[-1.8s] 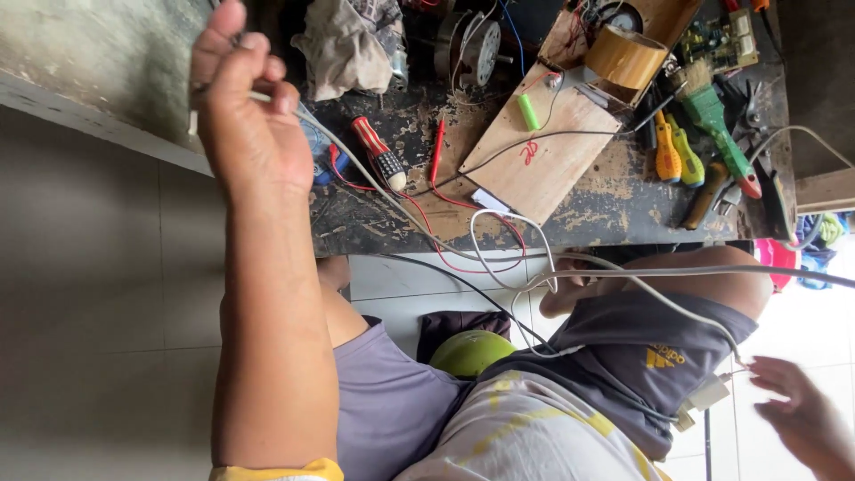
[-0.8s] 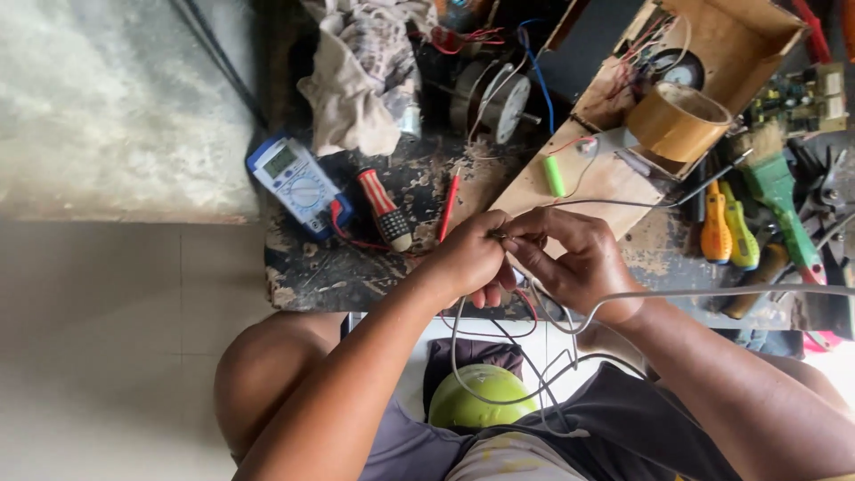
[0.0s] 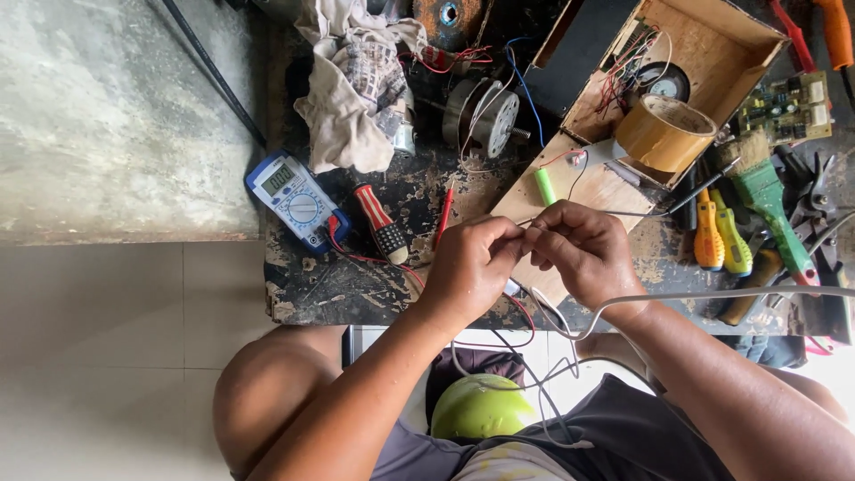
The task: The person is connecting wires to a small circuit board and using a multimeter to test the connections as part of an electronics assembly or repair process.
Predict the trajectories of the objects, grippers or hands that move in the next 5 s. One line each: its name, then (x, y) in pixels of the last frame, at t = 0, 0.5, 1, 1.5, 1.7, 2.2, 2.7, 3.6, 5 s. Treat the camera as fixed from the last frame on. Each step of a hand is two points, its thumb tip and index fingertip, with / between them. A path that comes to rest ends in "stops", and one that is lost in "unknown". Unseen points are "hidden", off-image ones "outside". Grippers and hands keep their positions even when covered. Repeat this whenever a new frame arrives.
white cable with stripped wire ends: (521, 232) (507, 252) (494, 247) (493, 263) (485, 259) (384, 217) (420, 224) (462, 213) (469, 216)
red multimeter probe: (444, 214) (444, 214) (444, 214) (444, 214) (444, 214) (444, 214) (451, 243) (522, 237) (611, 263)
left hand: (522, 240)/(527, 243) (503, 253)/(502, 253) (493, 252)/(491, 254) (494, 263)/(494, 265) (487, 264)/(488, 267) (381, 228)/(386, 229) (410, 219)/(419, 218) (463, 216)/(466, 210) (472, 216)/(471, 217)
right hand: (531, 231)/(533, 237) (518, 247)/(515, 258) (514, 242)/(513, 258) (498, 254)/(500, 254) (494, 248)/(492, 252) (459, 254)/(456, 243) (443, 253)/(431, 253) (526, 229)/(524, 225) (629, 267)/(634, 266)

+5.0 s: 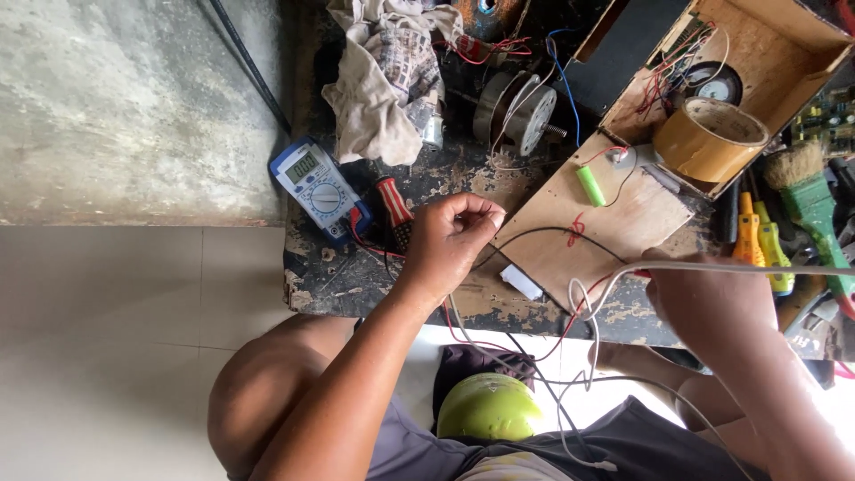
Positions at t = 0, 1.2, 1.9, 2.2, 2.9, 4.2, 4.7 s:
white cable with stripped wire ends: (498, 216) (493, 210) (495, 224) (484, 218) (479, 210) (501, 215) (501, 218)
red multimeter probe: (641, 273) (567, 307) (559, 289) (575, 286) (612, 239) (564, 243) (562, 247)
black multimeter probe: hidden (535, 228) (523, 229) (522, 223) (519, 224) (501, 207) (502, 212)
left hand: (502, 217)/(501, 217) (491, 201)/(496, 194) (495, 203)/(494, 203) (486, 200)/(485, 201) (485, 199)/(480, 205) (491, 193)/(492, 197) (494, 195)/(496, 202)
right hand: (661, 278)/(667, 278) (552, 310)/(547, 260) (542, 253)/(538, 241) (545, 261)/(546, 235) (579, 224)/(586, 165) (517, 232)/(520, 219) (513, 244)/(522, 225)

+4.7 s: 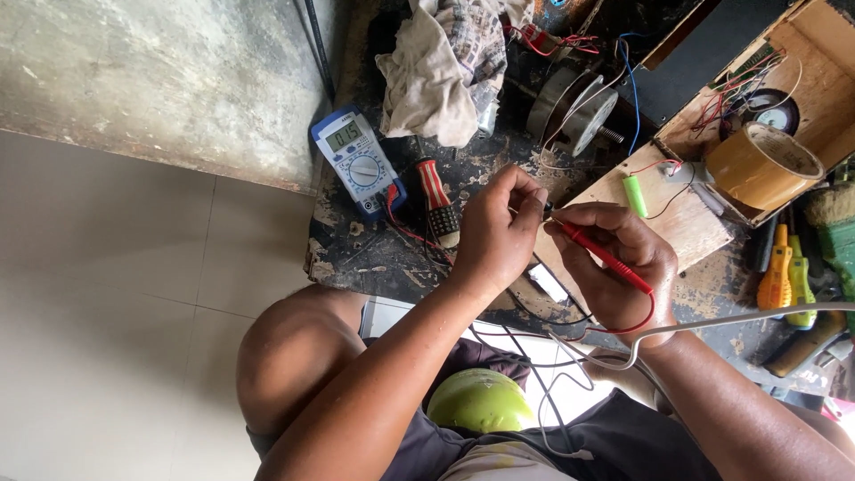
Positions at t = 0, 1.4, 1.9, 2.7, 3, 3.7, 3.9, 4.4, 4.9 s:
white cable with stripped wire ends: (542, 216) (544, 221) (545, 222) (550, 220) (571, 229) (563, 213) (566, 215) (571, 198) (574, 196)
red multimeter probe: (601, 254) (617, 259) (618, 259) (625, 262) (623, 266) (741, 249) (713, 293) (529, 448) hidden
black multimeter probe: (549, 210) (553, 216) (554, 218) (565, 224) (584, 227) (585, 236) (585, 241) (589, 232) (593, 231)
left hand: (539, 193)/(540, 200) (543, 195)/(541, 205) (544, 197)/(540, 206) (551, 199)/(546, 204) (573, 206)/(568, 211) (572, 203)/(562, 213) (573, 206)/(566, 215) (581, 193)/(572, 204) (581, 190)/(575, 201)
right hand: (553, 244)/(567, 225) (557, 239)/(567, 230) (559, 238)/(571, 231) (579, 223)/(588, 205) (580, 242)/(583, 220) (711, 212)/(709, 198) (666, 252)/(631, 238) (502, 454)/(465, 426) outside/(441, 478)

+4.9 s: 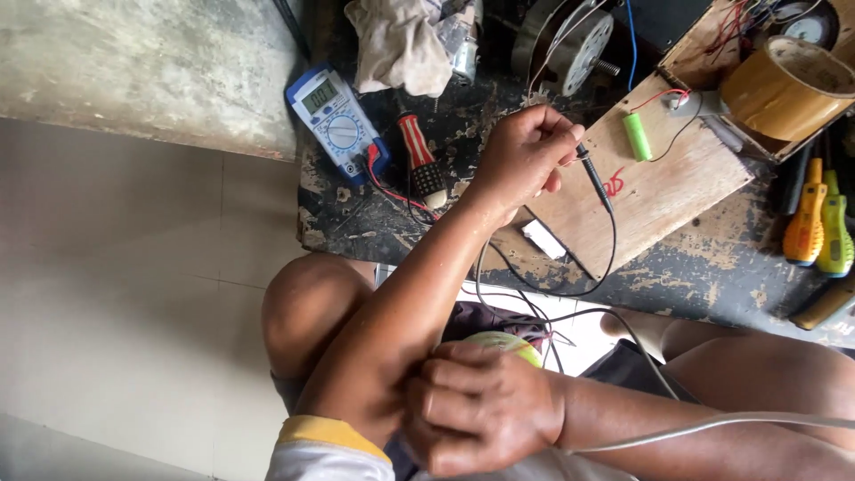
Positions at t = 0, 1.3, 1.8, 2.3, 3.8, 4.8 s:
white cable with stripped wire ends: (570, 139) (587, 154) (593, 138) (599, 136) (563, 144) (549, 152)
black multimeter probe: (593, 176) (604, 174) (733, 142) (713, 148) (659, 157) (649, 151)
small circuit board with wires: (677, 100) (677, 100) (687, 88) (679, 123) (593, 156) (583, 145)
green cylindrical battery: (637, 136) (637, 136) (647, 121) (632, 122) (568, 186) (567, 184)
left hand: (578, 132)/(572, 145) (591, 148)/(588, 149) (591, 143)/(593, 144) (604, 140)/(595, 141) (568, 147)/(564, 143) (559, 156)/(569, 134)
right hand: (422, 455)/(417, 431) (599, 194)/(604, 140) (695, 140)/(727, 86) (668, 138)/(671, 122) (604, 182)/(619, 167) (604, 169)/(603, 145)

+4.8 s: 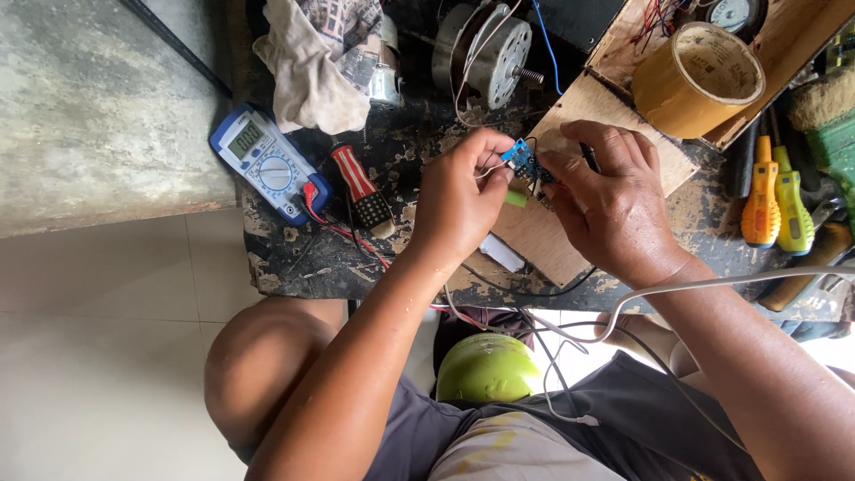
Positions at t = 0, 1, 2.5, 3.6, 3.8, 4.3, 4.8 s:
white cable with stripped wire ends: (492, 168) (504, 173) (518, 161) (547, 167) (544, 166) stops
black multimeter probe: (589, 158) (586, 157) (587, 221) (589, 222) (588, 222) hidden hidden
small circuit board with wires: (522, 159) (525, 154) (567, 142) (578, 138) (573, 141) (563, 148) (558, 151)
green cylindrical battery: (516, 198) (519, 197) (574, 199) (574, 200) (571, 201) (558, 204) (553, 208)
left hand: (503, 171)/(508, 147) (519, 176)/(517, 142) (536, 173)/(530, 129) (545, 183)/(547, 170) (542, 181)/(546, 173) (548, 178)/(550, 174) (546, 173)/(545, 169)
right hand: (548, 180)/(543, 157) (544, 178)/(545, 154) (582, 164)/(578, 155) (584, 156)/(586, 150) (577, 161)/(579, 153) (572, 165)/(576, 156) (568, 167)/(578, 158)

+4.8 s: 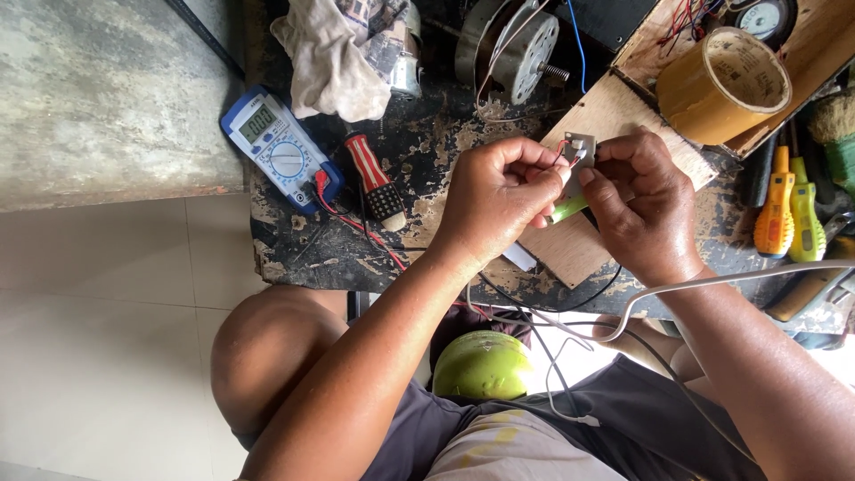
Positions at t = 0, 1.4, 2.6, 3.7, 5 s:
small circuit board with wires: (578, 151) (568, 157) (559, 165) (562, 173) (572, 164)
left hand: (566, 173)/(563, 169) (549, 170)/(551, 169) (543, 172)/(547, 173) (543, 177)/(544, 176) (546, 185)/(550, 181)
right hand: (585, 168)/(595, 159) (583, 174)/(584, 159) (571, 184)/(575, 174) (568, 179)/(574, 180) (577, 168)/(577, 167)

